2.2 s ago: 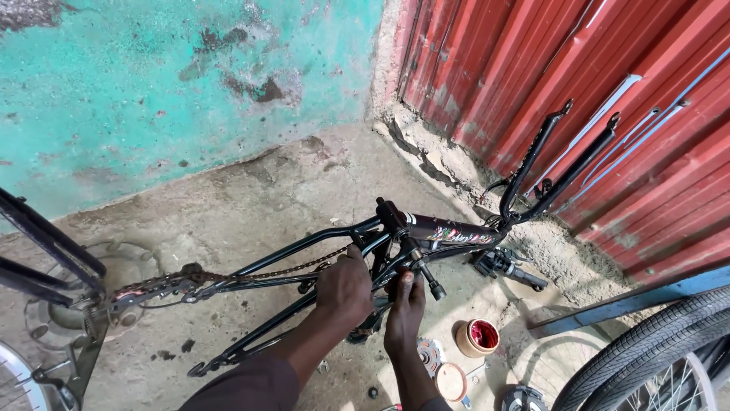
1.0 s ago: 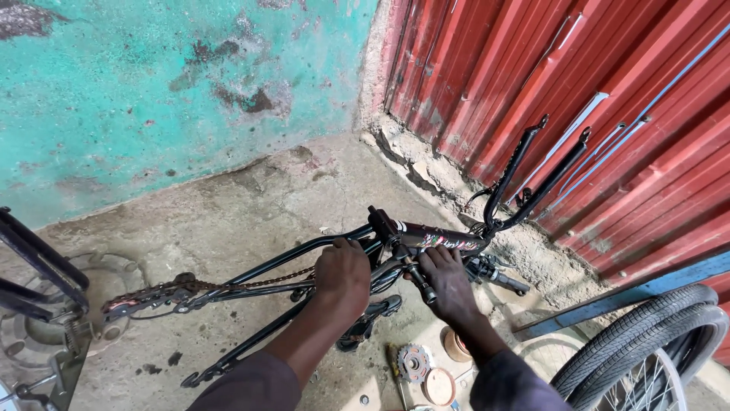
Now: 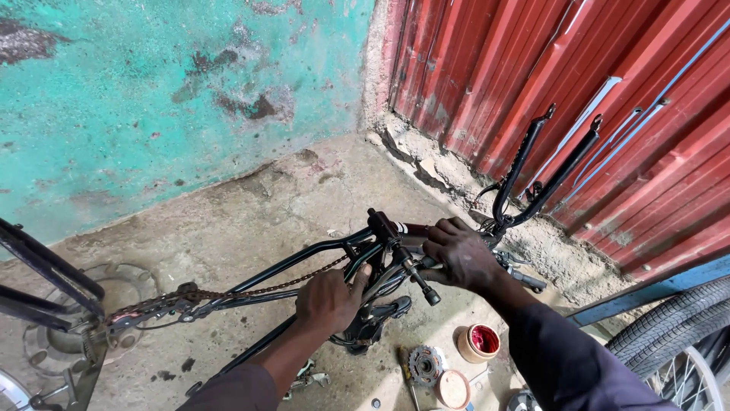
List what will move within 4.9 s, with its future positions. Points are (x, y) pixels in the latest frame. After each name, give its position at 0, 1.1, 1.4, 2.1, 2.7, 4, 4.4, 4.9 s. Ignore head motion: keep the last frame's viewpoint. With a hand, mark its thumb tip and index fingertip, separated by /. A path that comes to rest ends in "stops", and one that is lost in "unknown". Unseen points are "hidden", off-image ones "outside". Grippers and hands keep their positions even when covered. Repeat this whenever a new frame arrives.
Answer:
black bicycle crank arm: (381, 280) (383, 280) (380, 280) (377, 279) (377, 280) (388, 269) (386, 268) (399, 262)
left hand: (363, 268)/(338, 291) (357, 264)/(342, 296) (353, 263)/(339, 294) (359, 262)/(342, 265) (353, 250)/(345, 280) (396, 302)/(384, 282) (397, 298)/(393, 274) (422, 294)/(432, 276)
right hand: (411, 275)/(430, 252) (406, 282)/(424, 267) (396, 273)/(405, 269) (403, 278)/(404, 276) (398, 275)/(401, 278) (383, 294)/(417, 274) (354, 308)/(414, 273) (381, 288)/(418, 271)

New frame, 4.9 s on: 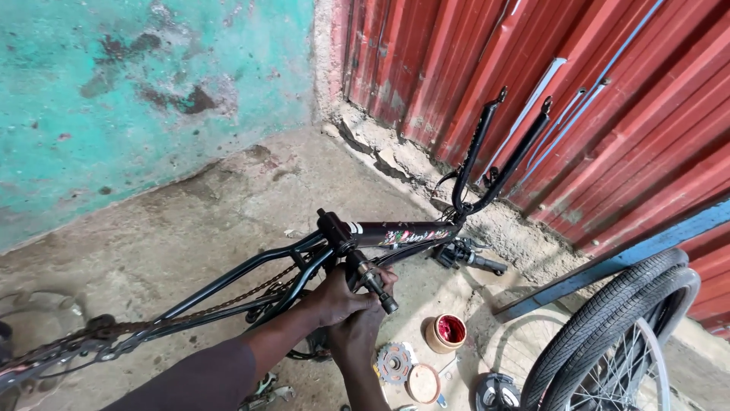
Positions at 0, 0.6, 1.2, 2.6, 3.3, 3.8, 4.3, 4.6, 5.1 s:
T-shaped socket wrench with black handle: (378, 289) (372, 289) (373, 291) (373, 293) (370, 288) (387, 301) (395, 341) (365, 389) outside
black bicycle crank arm: (352, 272) (349, 266) (351, 269) (349, 271) (347, 269) (344, 281) (351, 298) (349, 294) (344, 302)
left hand: (379, 303)/(388, 283) (383, 294)/(376, 282) (376, 302)/(387, 277) (377, 285)/(363, 294) (353, 288)/(335, 285) (331, 292)/(322, 278) (347, 289)/(353, 257) (349, 292)/(353, 257) (338, 295)/(348, 265)
right hand: (336, 301)/(373, 279) (335, 306)/(371, 283) (331, 307)/(358, 296) (325, 316)/(338, 307) (355, 286)/(368, 265) (365, 288)/(375, 287) (376, 311)/(379, 321) (362, 401)/(366, 399) (356, 405)/(349, 404)

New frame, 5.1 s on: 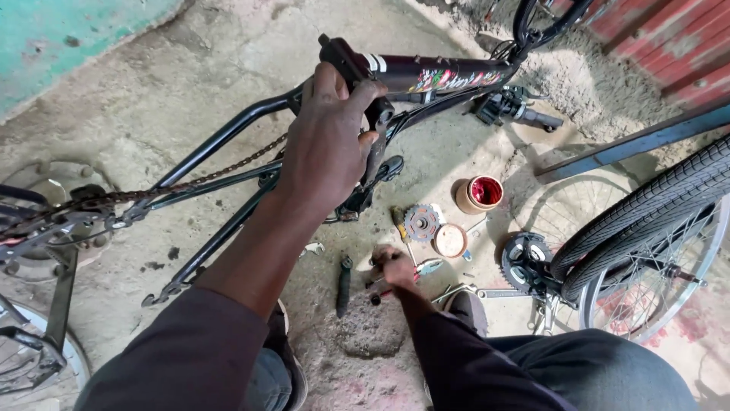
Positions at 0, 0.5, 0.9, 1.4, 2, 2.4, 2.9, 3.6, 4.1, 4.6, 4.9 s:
black bicycle crank arm: (375, 146) (378, 128) (383, 117) (374, 107) (372, 111) (369, 110) (368, 116) stops
small crank bolt: hidden hidden hidden (433, 99) (403, 113) (390, 118) (388, 120) (398, 106) stops
left hand: (367, 136)/(380, 93) (357, 128)/(383, 75) (364, 126)/(352, 106) (376, 131)/(365, 100) (366, 120)/(357, 108) (369, 125)/(362, 119) (372, 134)/(368, 121) (376, 135)/(362, 117) (374, 131)/(359, 117) (375, 130)/(362, 120) (371, 127)/(361, 125)
right hand: (387, 254)/(380, 253) (373, 246)/(376, 250) (397, 202)/(395, 211) (431, 99)/(438, 91) (408, 122)/(406, 109) (397, 136)/(394, 120) (392, 133)/(392, 117) (391, 109)/(413, 99) (384, 108)/(407, 100) (385, 109)/(408, 98) (395, 105)/(409, 98)

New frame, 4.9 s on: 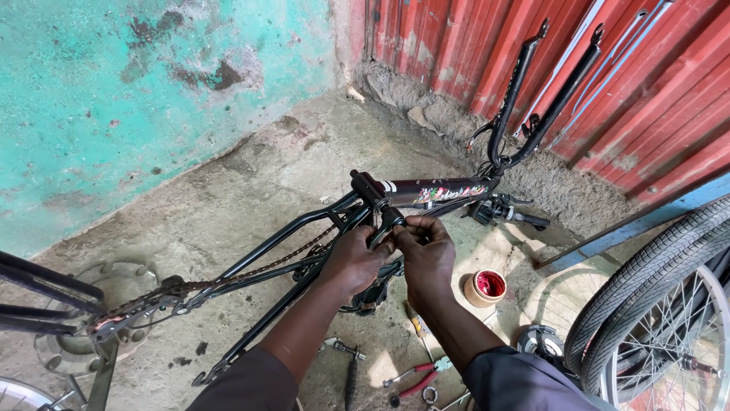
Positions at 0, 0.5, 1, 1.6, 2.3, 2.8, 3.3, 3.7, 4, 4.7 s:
left hand: (380, 240)/(372, 238) (375, 225)/(385, 245) (379, 228)/(384, 244) (375, 227)/(387, 244) (384, 227)/(387, 242) (380, 230)/(387, 244) (377, 226)/(383, 242) (373, 229)/(384, 244) (375, 229)/(385, 244) (376, 228)/(383, 236)
right hand: (396, 226)/(405, 222) (403, 230)/(406, 226) (397, 224)/(405, 224) (402, 234)/(404, 231) (401, 238)/(400, 229) (391, 239)/(394, 233) (393, 229)/(408, 222) (389, 226)/(402, 223) stops

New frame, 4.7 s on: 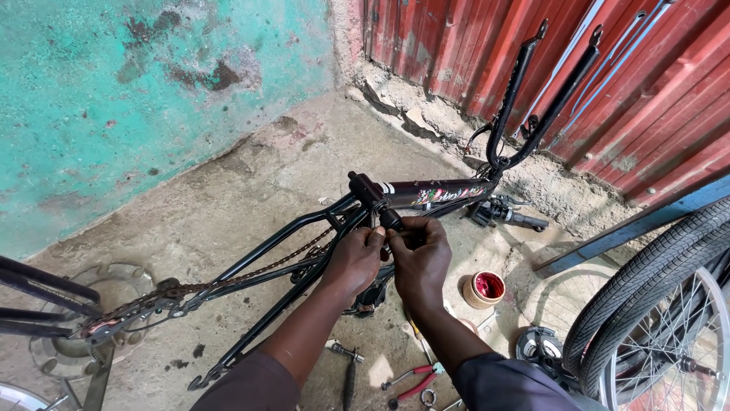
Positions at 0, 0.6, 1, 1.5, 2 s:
right hand: (386, 233)/(399, 223) (403, 219)/(392, 235) (405, 228)/(385, 241) (398, 220)/(403, 240) (386, 221)/(402, 236)

